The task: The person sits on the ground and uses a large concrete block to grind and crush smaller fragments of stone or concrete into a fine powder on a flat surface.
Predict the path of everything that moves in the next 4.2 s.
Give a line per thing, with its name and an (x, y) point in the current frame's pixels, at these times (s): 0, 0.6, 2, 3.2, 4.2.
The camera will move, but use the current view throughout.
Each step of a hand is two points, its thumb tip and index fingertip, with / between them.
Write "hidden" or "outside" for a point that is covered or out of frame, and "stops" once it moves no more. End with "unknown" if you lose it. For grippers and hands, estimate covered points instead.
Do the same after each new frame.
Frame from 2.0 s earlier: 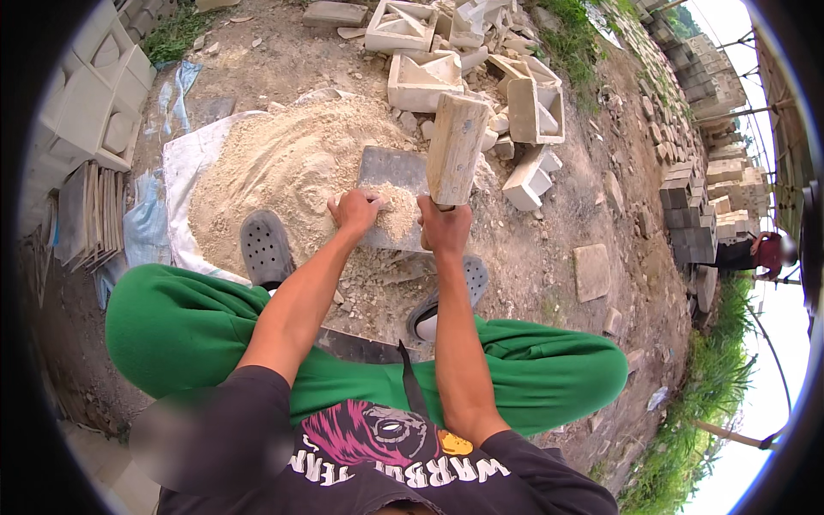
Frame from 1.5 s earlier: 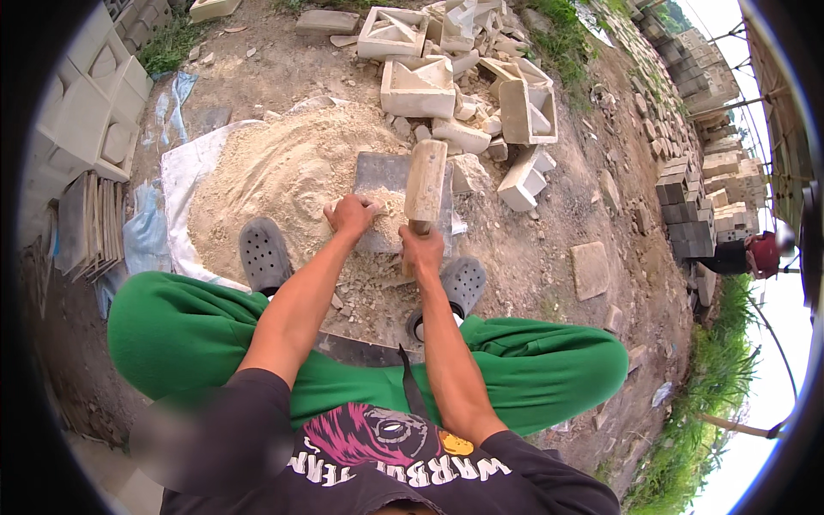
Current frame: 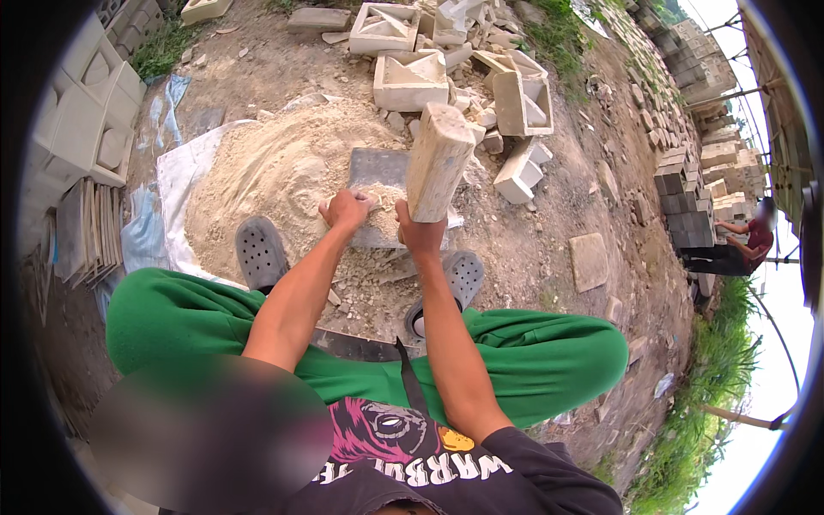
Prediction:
wooden block-headed mallet: (438, 164) (425, 169) (400, 197) (389, 190) (388, 190)
right hand: (398, 207)/(404, 207) (392, 216)/(402, 211) (388, 241)/(396, 246) (380, 239)/(392, 241) (370, 239)/(374, 237)

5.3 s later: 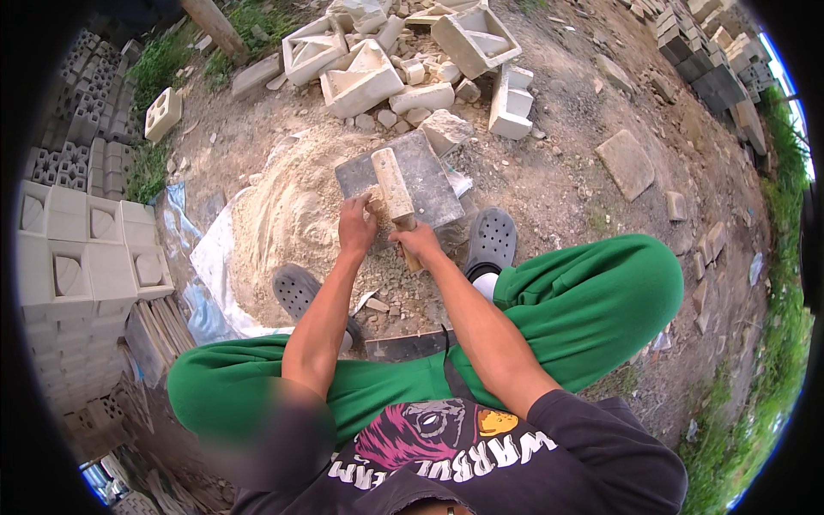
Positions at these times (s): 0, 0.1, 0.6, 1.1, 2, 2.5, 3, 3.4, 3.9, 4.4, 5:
wooden block-headed mallet: (393, 185) (394, 185) (396, 185) (402, 163) (394, 195) (393, 179) (402, 158) (385, 170) (395, 178) (391, 193) (392, 187)
left hand: (372, 212)/(369, 195) (377, 214)/(372, 198) (374, 207)/(369, 198) (373, 209)/(371, 206) stops
right hand: (391, 237)/(396, 233) (392, 237)/(396, 235) (394, 236)/(399, 232) (402, 212)/(413, 205) (401, 235)/(412, 229) (391, 223)/(401, 218) (395, 211)/(403, 213) (397, 217)/(410, 207) (400, 227)/(414, 223) (396, 242)/(410, 240) (404, 235)/(417, 228)

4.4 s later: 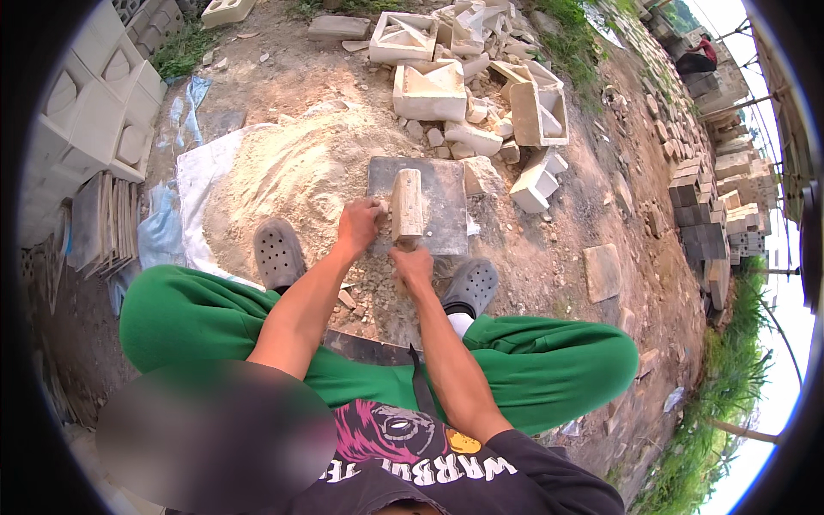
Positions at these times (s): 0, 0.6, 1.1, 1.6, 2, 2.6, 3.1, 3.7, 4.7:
wooden block-headed mallet: (407, 205) (411, 200) (403, 202) (420, 181) (425, 191) (448, 201) (447, 201) (434, 188) (413, 195)
left hand: (380, 217)/(381, 215) (379, 217)/(384, 211) (381, 217)/(384, 215) (379, 219)/(383, 213) (379, 220)/(382, 215) (382, 211)/(381, 203) (388, 222)/(384, 210) (395, 210)/(392, 207) (394, 209)/(394, 204)
right hand: (391, 250)/(402, 253) (401, 246)/(412, 246) (396, 246)/(405, 247) (399, 225)/(411, 219) (411, 239)/(422, 240) (425, 240)/(433, 247) (424, 240)/(431, 245) (413, 228)/(420, 233) (404, 239)/(413, 241)

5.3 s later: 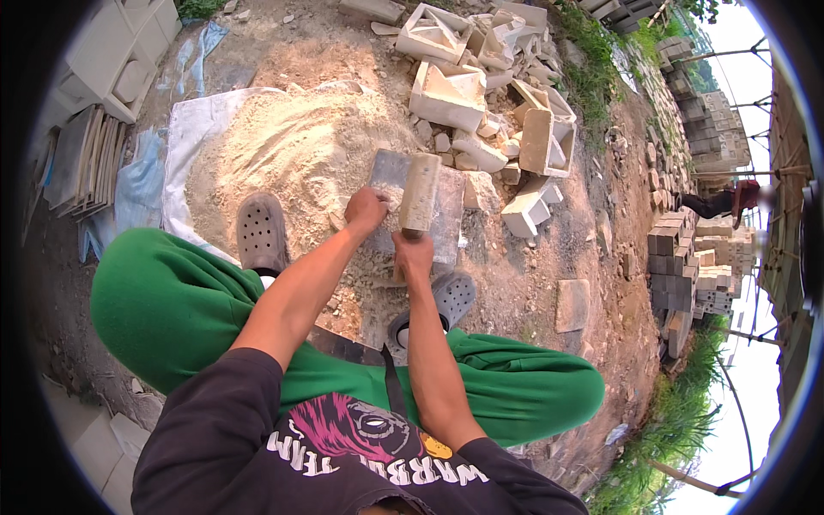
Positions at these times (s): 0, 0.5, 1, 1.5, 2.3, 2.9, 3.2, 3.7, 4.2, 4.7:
wooden block-headed mallet: (420, 194) (458, 178) (460, 168) (438, 187) (451, 172) (450, 174) (414, 196) (409, 196) (420, 188) (438, 181)
left hand: (385, 207)/(388, 203) (387, 205)/(386, 203) (383, 204)/(386, 200) (384, 203)/(381, 201) (387, 203)/(385, 200) (387, 203)/(383, 200) (384, 202)/(380, 197) (384, 201)/(383, 198) (379, 188)/(378, 186) (377, 215)/(372, 208)
right hand: (399, 234)/(404, 239) (422, 215)/(424, 220) (428, 213)/(433, 215) (414, 233)/(420, 236) (415, 216)/(424, 216) (412, 216)/(421, 215) (389, 241)/(396, 243) (391, 240)/(403, 238) (393, 226)/(402, 226) (407, 221)/(409, 226)

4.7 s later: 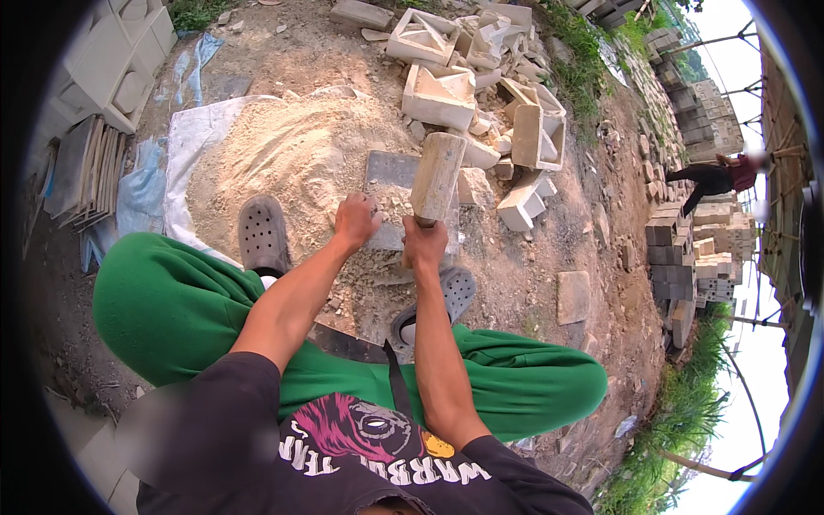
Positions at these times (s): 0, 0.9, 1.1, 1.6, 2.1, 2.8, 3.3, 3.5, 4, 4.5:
wooden block-headed mallet: (436, 178) (410, 194) (421, 196) (430, 180) (439, 170) (432, 195) (434, 177) (411, 196) (408, 201) (436, 192)
left hand: (378, 214)/(373, 208) (385, 212)/(383, 200) (382, 211)/(382, 199) (383, 209)/(386, 198) (383, 209)/(382, 203) (389, 209)/(388, 202) (387, 209)/(387, 201) (385, 209)/(387, 204) (384, 207)/(385, 200) (391, 205)/(392, 200)
right hand: (408, 218)/(410, 223) (396, 238)/(408, 243) (404, 237)/(414, 241) (401, 217)/(411, 218) (414, 212)/(420, 217) (415, 239)/(423, 243) (404, 216)/(411, 217) (397, 237)/(404, 240) (394, 245)/(405, 247) (413, 235)/(420, 237)

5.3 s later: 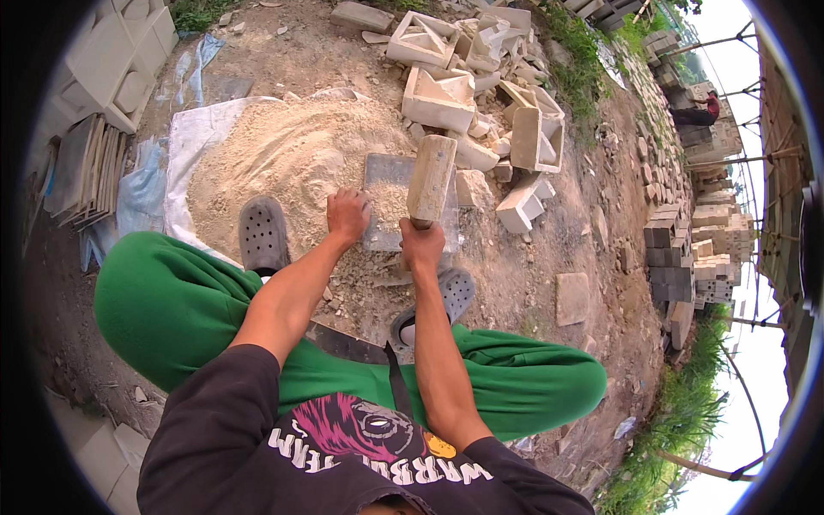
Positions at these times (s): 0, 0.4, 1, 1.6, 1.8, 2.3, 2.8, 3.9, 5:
wooden block-headed mallet: (431, 179) (412, 199) (456, 190) (431, 183) (432, 185) (436, 196) (436, 179) (429, 204) (410, 203)
left hand: (369, 207)/(370, 198) (377, 245)/(379, 231) (390, 208)/(390, 199) (357, 229)/(358, 210) (352, 223)/(352, 205) (377, 218)/(375, 212) (377, 201)/(375, 194) (384, 225)/(381, 221) (356, 212)/(355, 200)
right hand: (401, 223)/(410, 228) (397, 242)/(401, 248) (431, 230)/(433, 233) (405, 230)/(413, 235) (404, 220)/(411, 223) (410, 234)/(413, 243) (408, 217)/(417, 216) (407, 244)/(413, 249) (397, 244)/(409, 247)

